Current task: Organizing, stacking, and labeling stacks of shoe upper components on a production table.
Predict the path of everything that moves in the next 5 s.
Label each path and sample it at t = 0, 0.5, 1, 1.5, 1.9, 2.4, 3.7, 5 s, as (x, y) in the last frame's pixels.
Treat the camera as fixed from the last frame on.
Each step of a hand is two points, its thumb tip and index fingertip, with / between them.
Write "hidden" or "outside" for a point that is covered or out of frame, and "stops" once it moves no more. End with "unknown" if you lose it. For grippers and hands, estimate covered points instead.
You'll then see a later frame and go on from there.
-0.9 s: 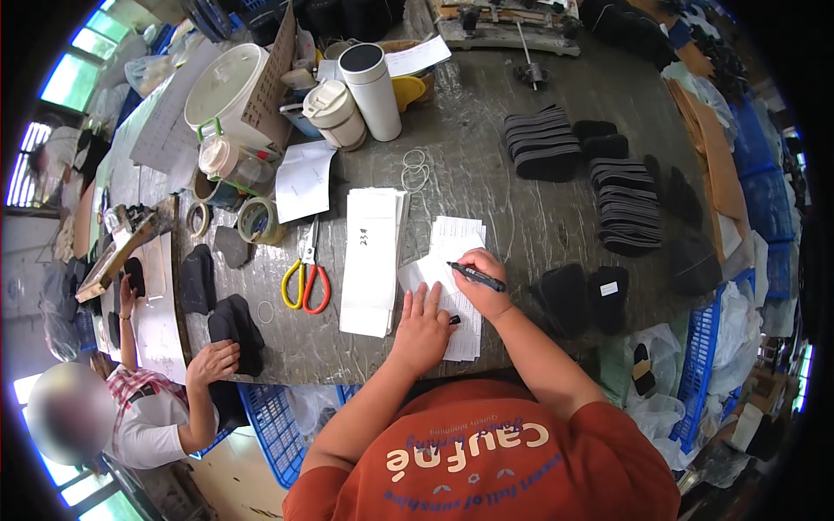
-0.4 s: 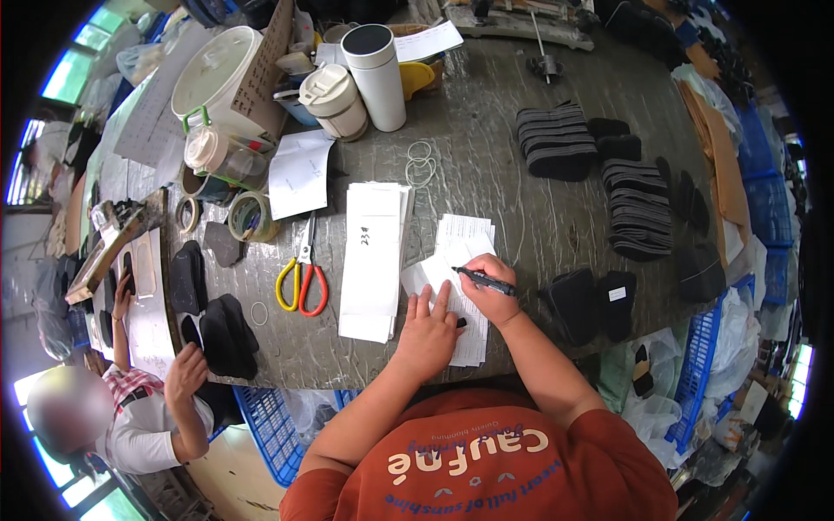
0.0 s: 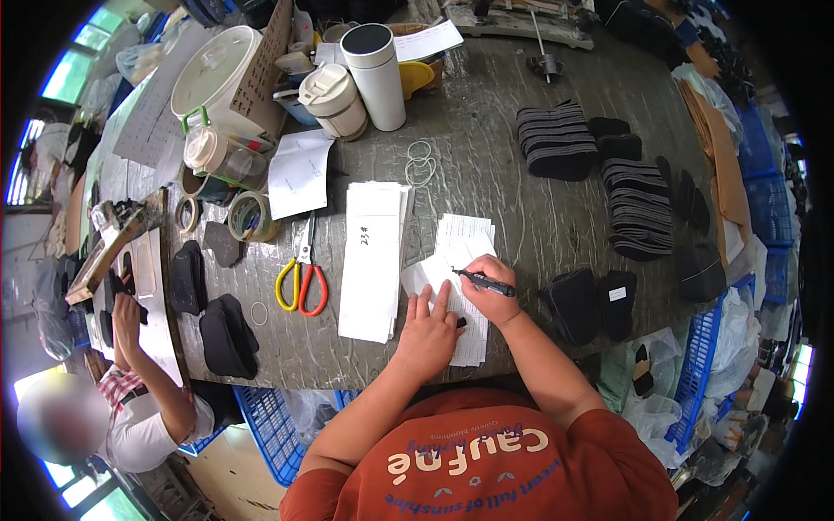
black marker pen: (483, 280) (487, 280) (489, 277) (496, 278) (496, 277) (505, 277) (537, 302) (505, 229)
single white paper label slip: (437, 272) (437, 272) (437, 272) (437, 272) (437, 272) (437, 272) (458, 270) (377, 245)
right hand: (464, 277)/(472, 273) (467, 275)/(475, 270) (469, 270)/(478, 267) (475, 271)/(483, 267) (475, 271)/(484, 267) (480, 269)/(488, 269) (523, 291)/(522, 301) (486, 252)/(504, 229)

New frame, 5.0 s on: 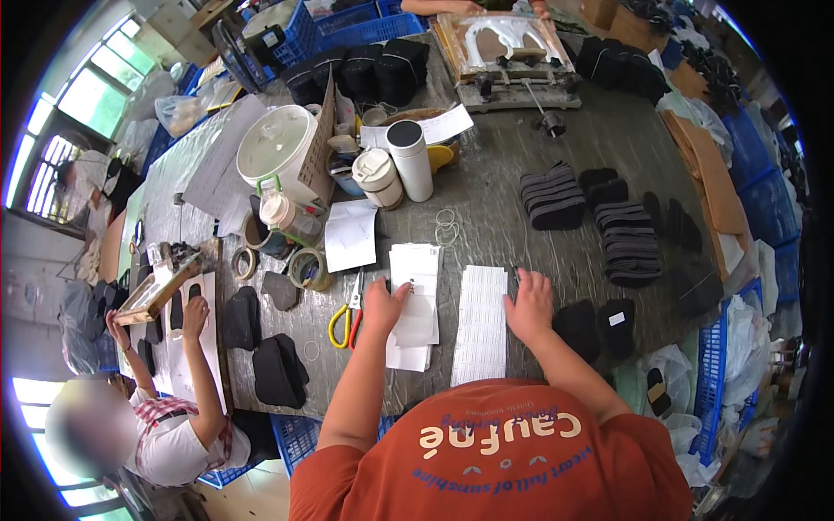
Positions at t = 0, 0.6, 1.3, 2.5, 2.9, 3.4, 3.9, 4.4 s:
black marker pen: (519, 276) (525, 292) stops
stack of white paper slips: (412, 315) (417, 319) (420, 305) (437, 337) (434, 335) (427, 333) stops
left hand: (406, 288)/(383, 278) (422, 297)/(407, 287) (429, 330)/(417, 308) (409, 323)/(403, 317) (417, 328)/(419, 322) (435, 329)/(429, 322) (423, 323)/(423, 311) (427, 324)/(421, 308)
right hand: (505, 297)/(519, 277) (440, 290)/(437, 284) (462, 314)/(467, 274) (466, 308)/(452, 305) (466, 302)/(451, 300) (464, 303)/(440, 294) (463, 310)/(454, 298) (462, 311)/(456, 300)

